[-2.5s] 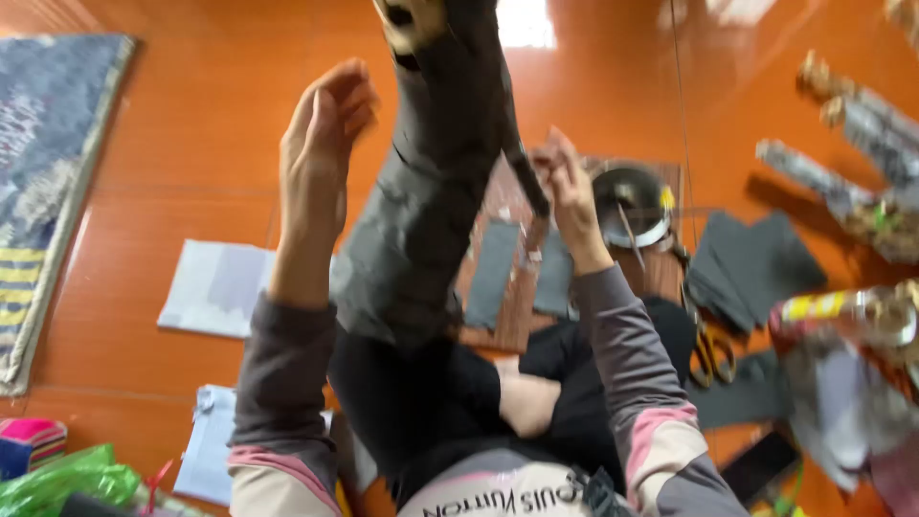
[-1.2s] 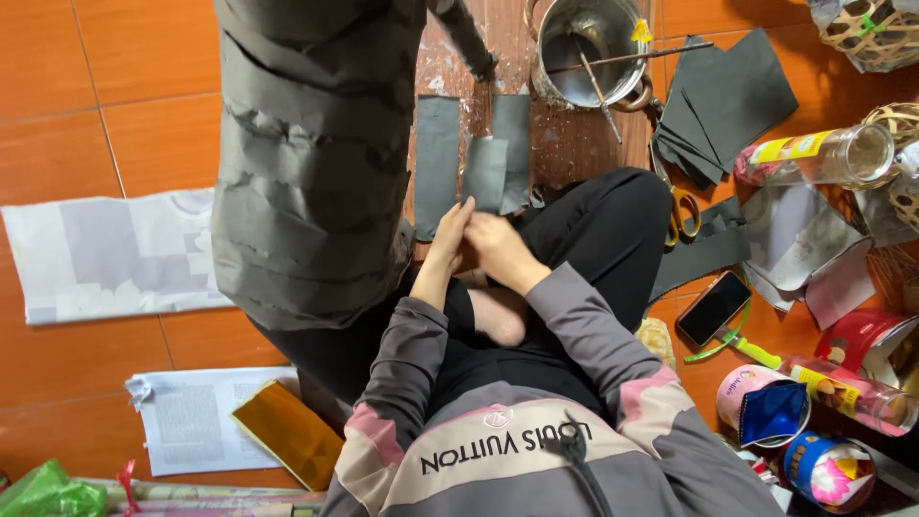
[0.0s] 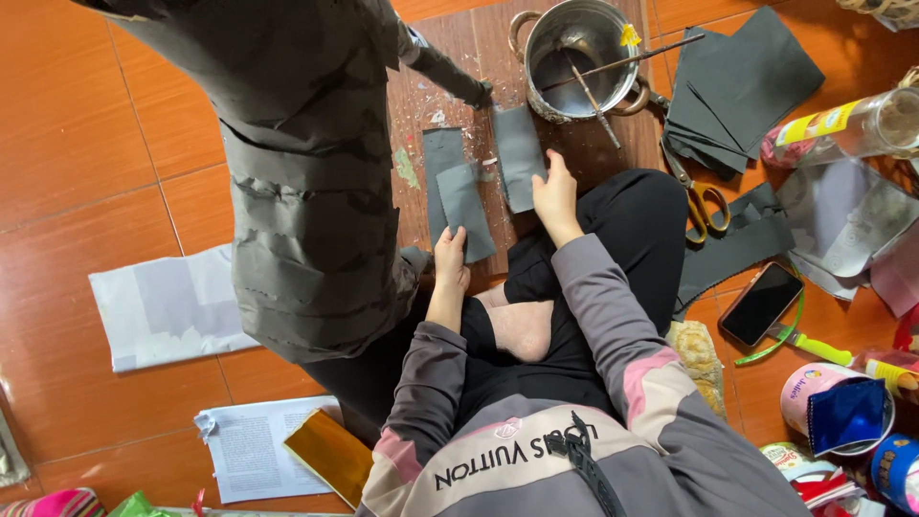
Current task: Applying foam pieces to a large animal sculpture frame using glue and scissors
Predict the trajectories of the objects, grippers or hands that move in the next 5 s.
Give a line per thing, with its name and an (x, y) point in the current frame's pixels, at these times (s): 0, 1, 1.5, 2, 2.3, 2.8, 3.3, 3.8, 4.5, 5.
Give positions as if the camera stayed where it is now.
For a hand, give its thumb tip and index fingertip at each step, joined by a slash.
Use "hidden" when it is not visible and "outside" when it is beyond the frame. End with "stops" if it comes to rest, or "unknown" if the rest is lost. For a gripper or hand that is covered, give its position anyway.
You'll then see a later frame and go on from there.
wooden glue stick: (595, 103) (543, 161) (485, 216) (517, 278) (538, 269) (493, 215) (502, 203) (502, 214) (563, 112) (590, 111)
dark grey foam strip: (465, 211) (464, 216) (477, 217) (475, 210) (473, 212) (476, 218) (477, 220) (479, 217) (481, 220) (491, 224)
left hand: (460, 225)/(462, 220) (463, 227)/(462, 222) (483, 227)/(473, 224) (472, 227)/(471, 228) (468, 226)/(469, 229) (471, 234)/(473, 236) (471, 236)/(474, 237) (474, 232)/(473, 233) (474, 232)/(474, 234) (480, 237)/(486, 242)
right hand: (537, 179)/(549, 151) (569, 216)/(554, 204) (524, 260)/(505, 237) (544, 316)/(535, 305) (577, 315)/(563, 300) (527, 258)/(510, 234) (537, 248)/(524, 223) (537, 254)/(522, 236) (602, 158)/(586, 147) (558, 189)/(546, 181)

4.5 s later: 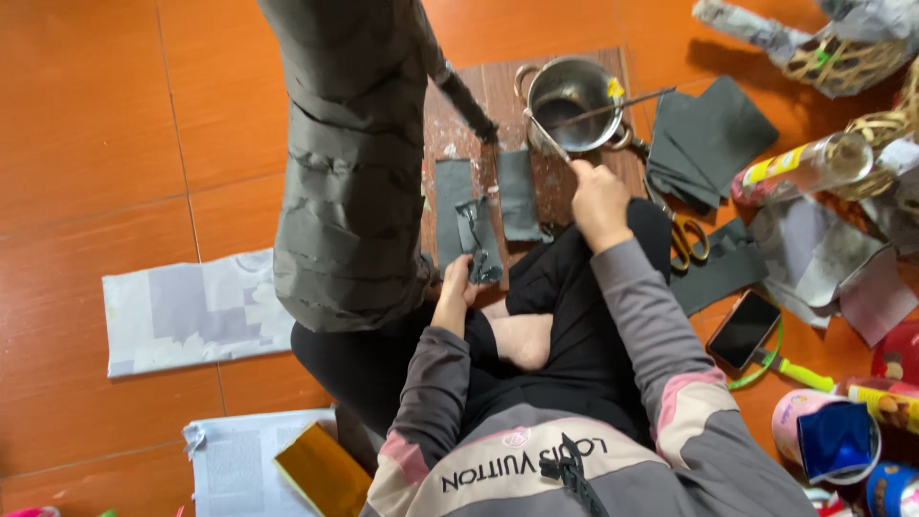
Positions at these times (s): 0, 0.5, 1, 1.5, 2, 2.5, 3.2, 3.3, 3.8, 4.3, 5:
wooden glue stick: (553, 141) (574, 139) stops
dark grey foam strip: (478, 241) (487, 237) (478, 259) (355, 119) outside outside outside outside outside hidden hidden
left hand: (471, 252)/(470, 256) (478, 248)/(483, 254) (483, 265)/(474, 247) (271, 137)/(259, 126) outside outside outside outside outside (485, 253)/(495, 248) (468, 254)/(474, 250)
right hand: (587, 177)/(573, 168) (550, 191)/(539, 183) (487, 267)/(479, 261) (457, 78)/(456, 68) outside outside outside outside outside (527, 200)/(527, 205) (513, 234)/(516, 227)

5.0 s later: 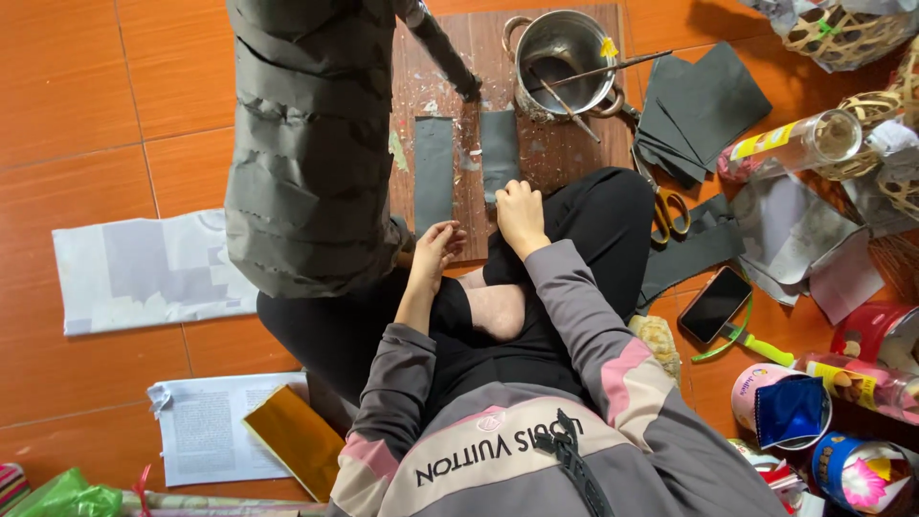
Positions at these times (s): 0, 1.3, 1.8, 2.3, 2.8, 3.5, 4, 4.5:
wooden glue stick: (564, 105) (566, 93) (530, 143) (461, 194) (496, 267) (468, 196) (469, 192) (487, 202)
dark grey foam strip: (500, 154) (456, 205) stops
right hand: (498, 207)/(501, 200) (582, 123)/(585, 100) (559, 195)/(544, 176) (496, 235)/(480, 211) (521, 298)/(509, 283) (495, 234)/(485, 214) (493, 233)/(483, 209) (516, 240)/(502, 220)

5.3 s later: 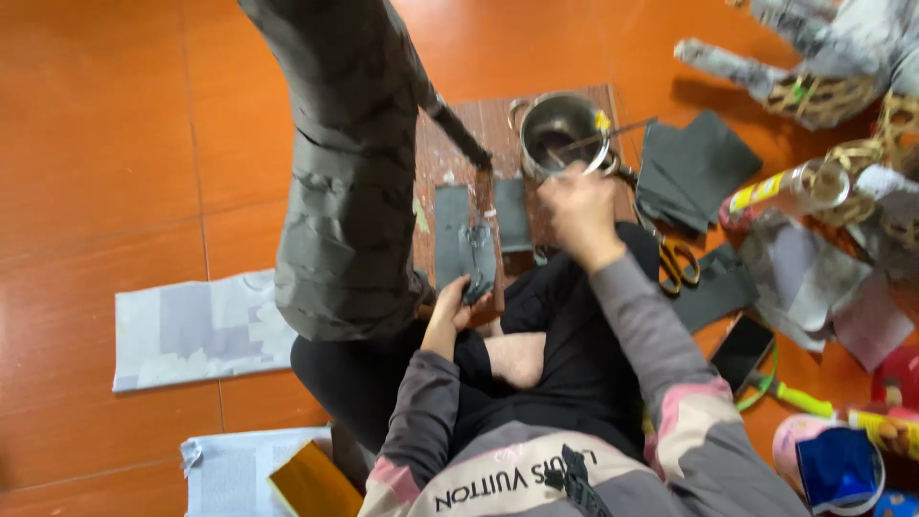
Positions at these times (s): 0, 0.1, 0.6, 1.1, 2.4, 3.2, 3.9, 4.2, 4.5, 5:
dark grey foam strip: (478, 260) (483, 260) (477, 281) (408, 228) outside outside outside hidden hidden hidden
dark grey foam strip: (513, 214) (513, 214) (513, 214) (513, 214) (513, 214) (513, 214) (513, 214) (513, 214) (513, 214) (487, 247)
left hand: (473, 274)/(476, 281) (473, 272)/(480, 284) (483, 294)/(465, 261) (352, 246)/(337, 229) outside outside outside (411, 266)/(438, 246) (475, 288)/(478, 281) (475, 267)/(473, 268)
right hand: (553, 205)/(548, 198) (505, 255)/(500, 248) (485, 292)/(471, 275) (449, 238)/(446, 221) outside outside (414, 65)/(418, 0) (516, 238)/(515, 229) (514, 253)/(518, 245) (475, 294)/(470, 280)

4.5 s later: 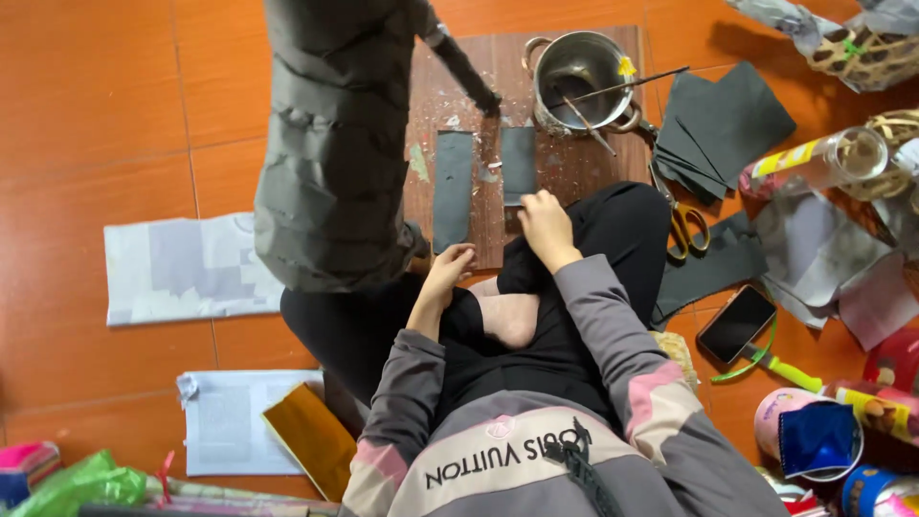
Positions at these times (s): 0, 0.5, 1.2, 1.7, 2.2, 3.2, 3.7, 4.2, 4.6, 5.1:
wooden glue stick: (589, 126) (589, 126) (557, 124) (475, 209) (494, 260) (486, 201) (504, 205) (510, 186) (518, 169) (596, 124)
dark grey foam strip: (518, 165) (489, 202) (465, 201) (462, 208) (469, 210) (484, 215) (484, 215) (481, 216) (479, 217) (476, 200)
left hand: (474, 248)/(478, 241) (476, 225)/(474, 225) (468, 223)/(460, 212) (457, 230)/(448, 226) (466, 231)/(463, 229) (475, 233)/(474, 229) (474, 235)/(474, 232) (476, 235)/(471, 231) (476, 229)/(465, 231) (466, 214)/(480, 219)
right hand: (517, 213)/(523, 205) (474, 254)/(469, 240) (568, 158)/(565, 147) (512, 235)/(495, 219) (527, 292)/(518, 275) (511, 239)/(498, 218) (529, 249)/(517, 221) (531, 237)/(518, 208) (541, 212)/(528, 187) (494, 225)/(483, 214)

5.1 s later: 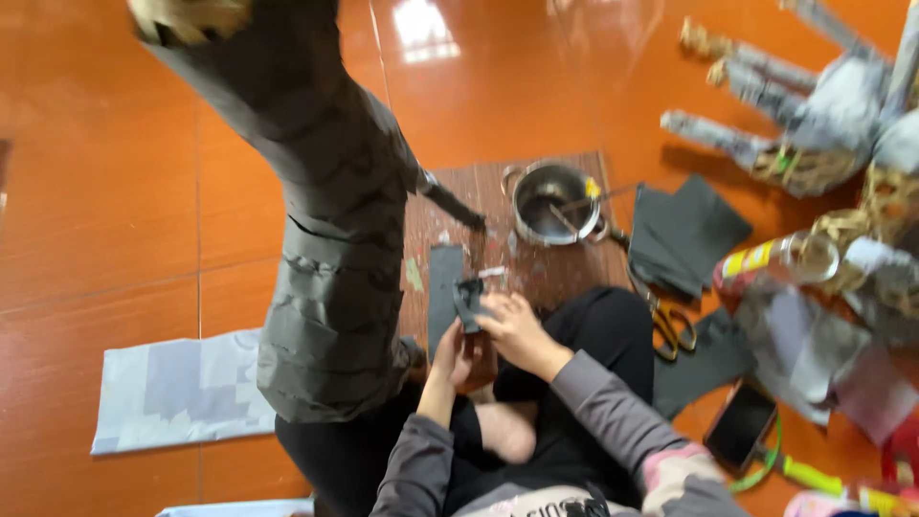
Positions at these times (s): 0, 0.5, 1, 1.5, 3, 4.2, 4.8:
wooden glue stick: (572, 228) (572, 228) (572, 228) (572, 228) (572, 228) (572, 228) (533, 243)
dark grey foam strip: (470, 304) (466, 333) (308, 279) outside hidden hidden hidden
long dark grey foam strip: (444, 294) (444, 294) (444, 294) (444, 294) (444, 294) (465, 283) (460, 308)
left hand: (461, 316)/(474, 319) (489, 345)/(474, 319) (153, 307)/(161, 306) outside/(10, 21) (415, 301)/(428, 295) (462, 294)/(457, 283) (458, 335)/(455, 328)
right hand: (487, 328)/(476, 318) (489, 340)/(484, 337) (396, 196)/(429, 202) (298, 11)/(341, 62) (451, 189)/(459, 170) (538, 268)/(539, 261) (555, 291)/(542, 279)

